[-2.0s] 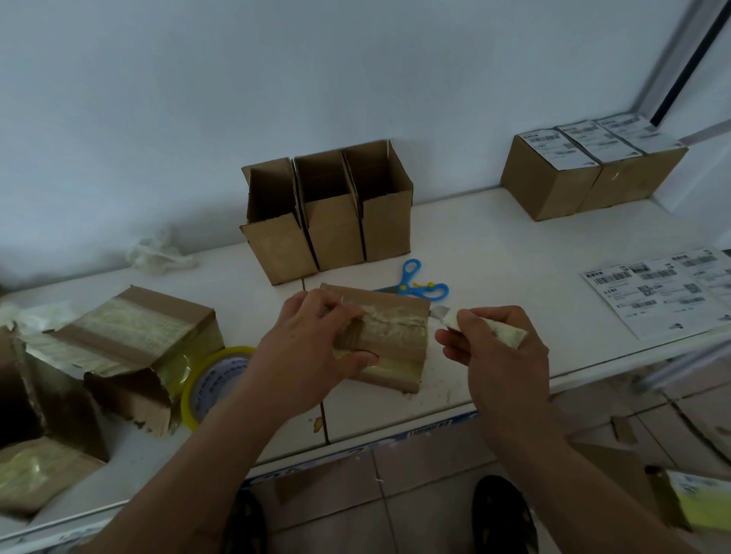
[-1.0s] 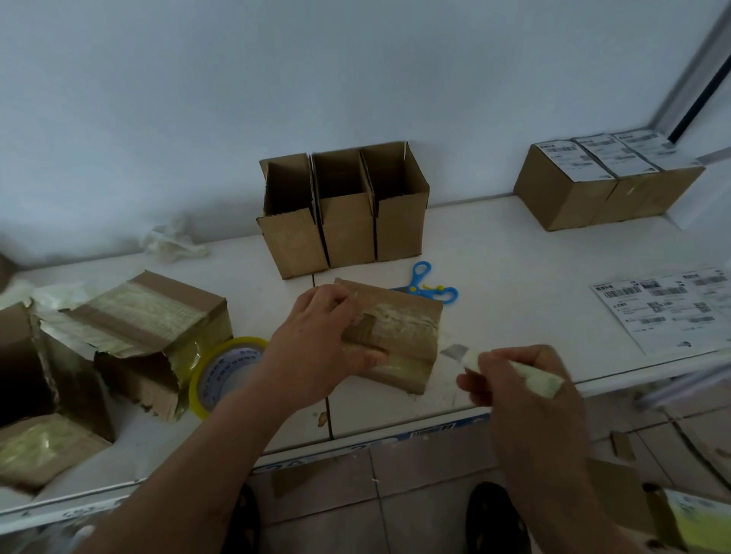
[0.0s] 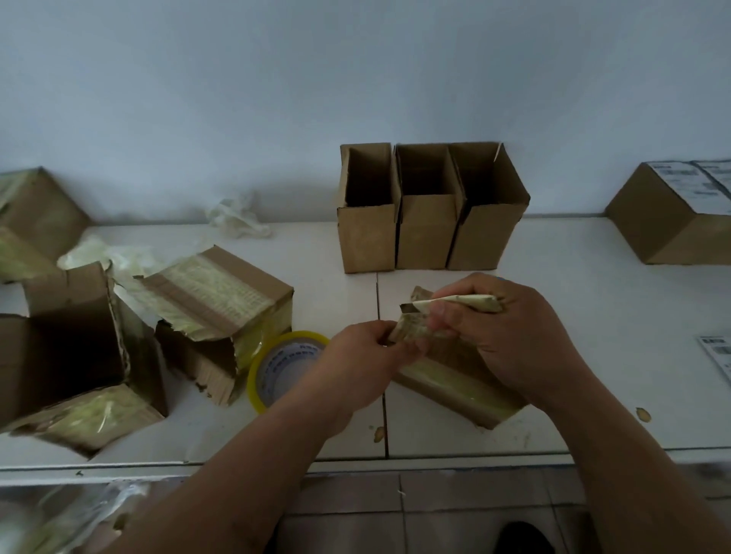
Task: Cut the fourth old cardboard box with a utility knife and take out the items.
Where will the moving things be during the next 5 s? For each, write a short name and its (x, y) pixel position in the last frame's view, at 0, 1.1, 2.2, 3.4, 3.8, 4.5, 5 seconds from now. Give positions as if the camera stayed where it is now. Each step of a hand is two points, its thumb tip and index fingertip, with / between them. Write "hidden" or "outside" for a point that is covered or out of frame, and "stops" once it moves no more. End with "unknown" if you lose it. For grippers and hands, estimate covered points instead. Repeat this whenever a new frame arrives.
small taped cardboard box: (455, 368) (457, 359) (458, 363) (478, 383) (474, 388) (455, 383) (448, 379)
cream utility knife: (453, 304) (526, 341) (564, 359) (607, 397) stops
left hand: (426, 332)/(422, 343) (422, 332)/(422, 344) (411, 327)/(412, 299) (480, 388)/(487, 358) (491, 412)/(489, 374) (433, 345)/(423, 355) (436, 329)/(431, 280)
right hand: (436, 299)/(432, 301) (505, 338)/(506, 345) (571, 348)/(565, 346) (507, 330)/(477, 312) (501, 331)/(473, 311) (475, 331)/(457, 307) (445, 339)/(455, 304)

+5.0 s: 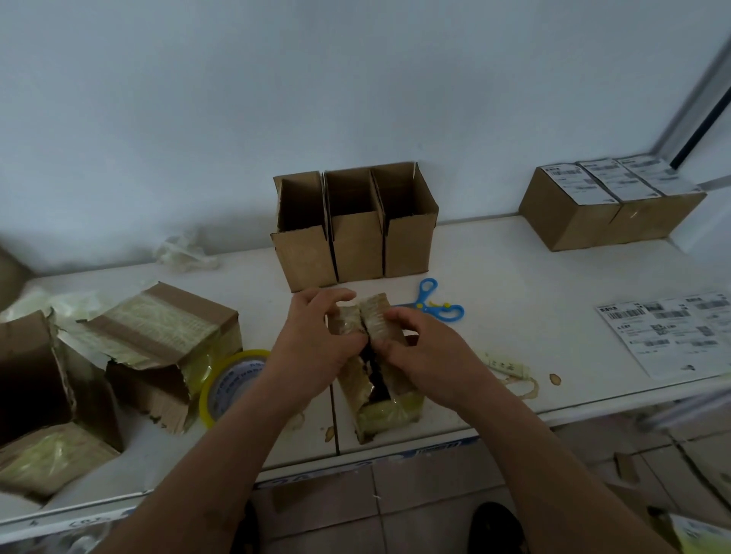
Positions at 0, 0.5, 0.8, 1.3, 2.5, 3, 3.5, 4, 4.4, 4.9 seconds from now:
small taped cardboard box: (378, 371) (381, 375) (379, 375) (382, 375) (378, 373) (377, 376) (365, 382) (366, 366) (365, 371) (339, 364)
left hand: (363, 329)/(355, 287) (375, 326)/(365, 300) (371, 324)/(364, 303) (382, 314)/(367, 301) (339, 294)/(356, 284) (369, 313)/(357, 287) (351, 315)/(356, 303) (336, 307)/(342, 300) (353, 341)/(347, 288) (312, 276)/(311, 283)
right hand: (370, 337)/(380, 305) (377, 342)/(386, 310) (388, 347)/(387, 311) (388, 350)/(384, 310) (378, 308)/(387, 309) (375, 315)/(392, 308) (359, 307)/(384, 306) (406, 279)/(397, 295) (401, 299)/(406, 304) (368, 331)/(378, 310)

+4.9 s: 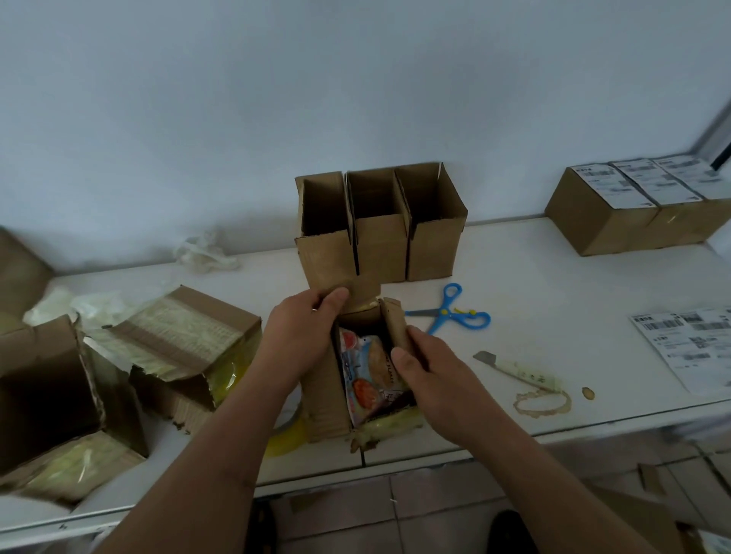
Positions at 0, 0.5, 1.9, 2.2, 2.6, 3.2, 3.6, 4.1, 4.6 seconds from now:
small taped cardboard box: (365, 375) (356, 372) (354, 351) stops
plain new cardboard box: (433, 223) (433, 223) (433, 223) (429, 220) (427, 225) (478, 258) (493, 380) (476, 385) (476, 374)
left hand: (339, 284)/(336, 290) (337, 287)/(334, 294) (382, 233)/(380, 238) (412, 216)/(409, 218) (425, 220)/(418, 229) (428, 270)/(422, 255) (493, 334)/(457, 297) (434, 372)/(419, 353) (470, 378)/(427, 338)
right hand: (397, 343)/(405, 319) (396, 321)/(388, 312) (464, 210)/(461, 225) (444, 191)/(449, 216) (456, 212)/(454, 222) (564, 242)/(548, 282) (561, 352)/(541, 389) (545, 363)/(534, 347) (520, 355)/(505, 366)

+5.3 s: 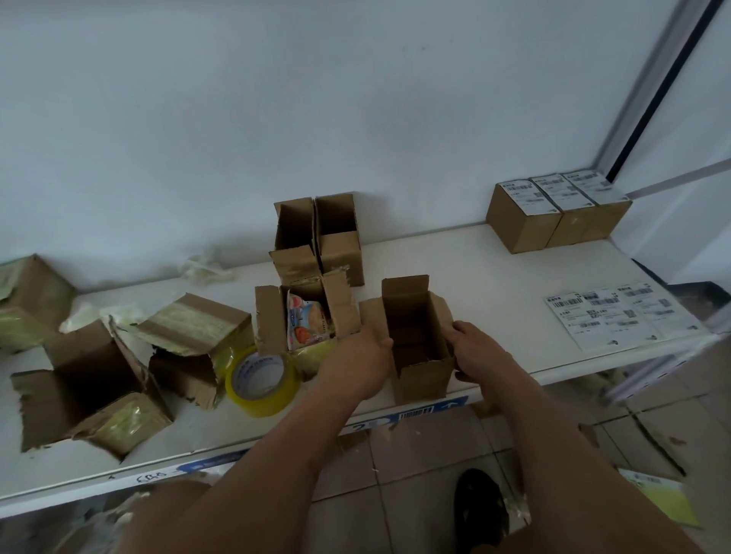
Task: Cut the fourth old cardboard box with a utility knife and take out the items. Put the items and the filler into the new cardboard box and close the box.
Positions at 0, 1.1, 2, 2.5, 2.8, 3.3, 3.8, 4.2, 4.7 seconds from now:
small taped cardboard box: (308, 326) (303, 328) (297, 328) (301, 312) (301, 312) (301, 312) (301, 312) (300, 320) (261, 307)
plain new cardboard box: (413, 340) (406, 327) (406, 327) (406, 327) (419, 343) (409, 338) (399, 329) stops
snack packet: (307, 320) (286, 319) (283, 303) (381, 288) (413, 313) (408, 337) (394, 326) stops
left hand: (385, 342)/(376, 333) (292, 338)/(282, 312) (295, 340)/(281, 308) (343, 315)/(342, 306) (385, 318)/(372, 342) (377, 331)/(373, 332) (329, 314)/(319, 329) (274, 328)/(259, 327) (169, 312)/(171, 313)
right hand: (446, 324)/(444, 328) (279, 305)/(289, 319) (305, 276)/(311, 292) (409, 250)/(426, 270) (430, 277)/(445, 293) (419, 328)/(427, 325) (363, 271)/(369, 282) (315, 305)/(327, 295) (287, 278)/(305, 273)

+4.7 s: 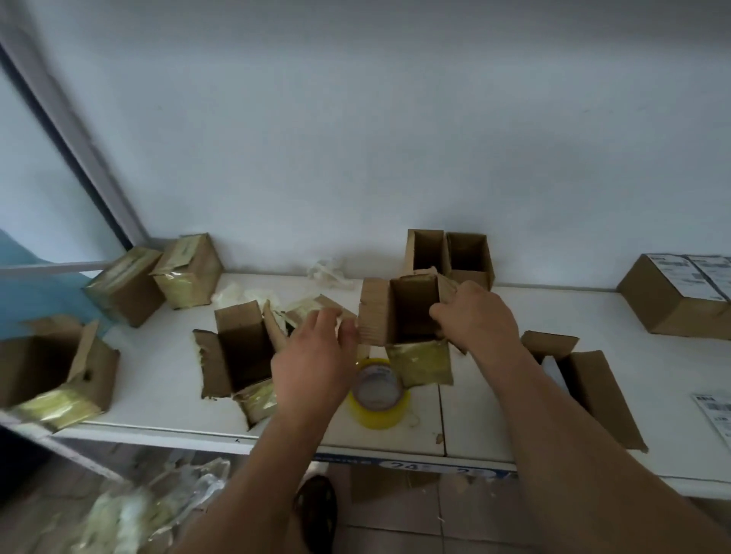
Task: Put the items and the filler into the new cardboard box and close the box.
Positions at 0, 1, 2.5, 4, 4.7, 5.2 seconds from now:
small taped cardboard box: (411, 329) (134, 356) (141, 367) stops
plain new cardboard box: (577, 388) (577, 388) (577, 388) (577, 388) (566, 412) (527, 404)
white filler wad: (243, 297) hidden (236, 293) (493, 339) (525, 380) (519, 393)
left hand: (346, 315)/(340, 315) (23, 412)/(29, 419) (190, 287)/(189, 284) (436, 340)/(439, 343) (519, 359)/(511, 386) (489, 355)/(482, 381)
right hand: (437, 307)/(452, 306) (120, 333)/(151, 324) (216, 302)/(211, 285) (488, 327)/(493, 341) (550, 375)/(558, 381) (547, 378)/(552, 367)

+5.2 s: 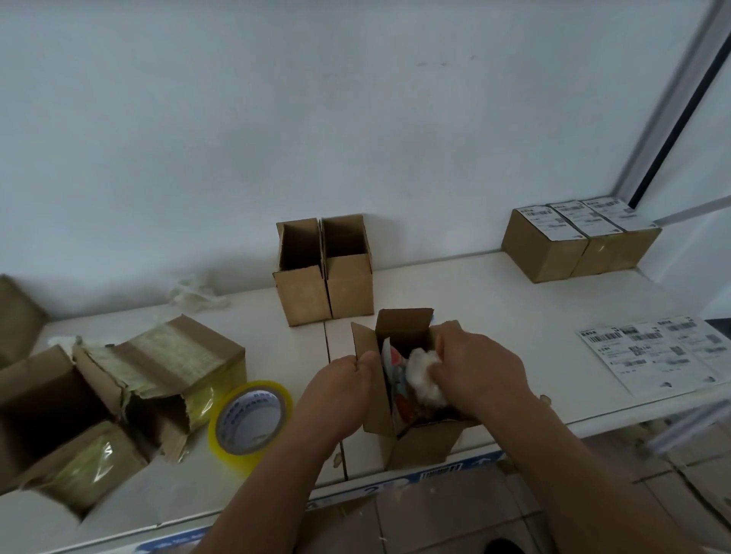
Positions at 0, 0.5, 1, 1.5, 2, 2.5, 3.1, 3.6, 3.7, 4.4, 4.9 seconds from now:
plain new cardboard box: (411, 391) (399, 386) (387, 392) (375, 397) (363, 394) stops
snack packet: (399, 383) (383, 381) (381, 382) (363, 393) (356, 400) (347, 395) stops
white filler wad: (425, 376) (409, 395) (396, 401) stops
crumpled white plastic filler: (196, 297) (196, 297) (196, 297) (196, 297) (196, 297) (196, 297) (196, 297) (174, 290) (182, 298) (236, 271) (332, 356)
left hand: (368, 343)/(371, 375) (353, 343)/(360, 373) (340, 345)/(344, 378) (325, 348)/(328, 378) (308, 350)/(311, 379) (289, 329)/(281, 357) (136, 280)/(132, 292) (121, 284)/(121, 289) (124, 289)/(121, 293) (176, 280)/(180, 294) (299, 365)/(293, 397)
right hand: (435, 353)/(440, 340) (374, 350)/(403, 378) (387, 346)/(400, 352) (362, 358)/(368, 319) (358, 395)/(349, 353) (326, 344)/(320, 334) (186, 286)/(193, 283) (169, 310)/(171, 293) (180, 314)/(182, 294) (228, 262)/(236, 263) (332, 348)/(330, 341)

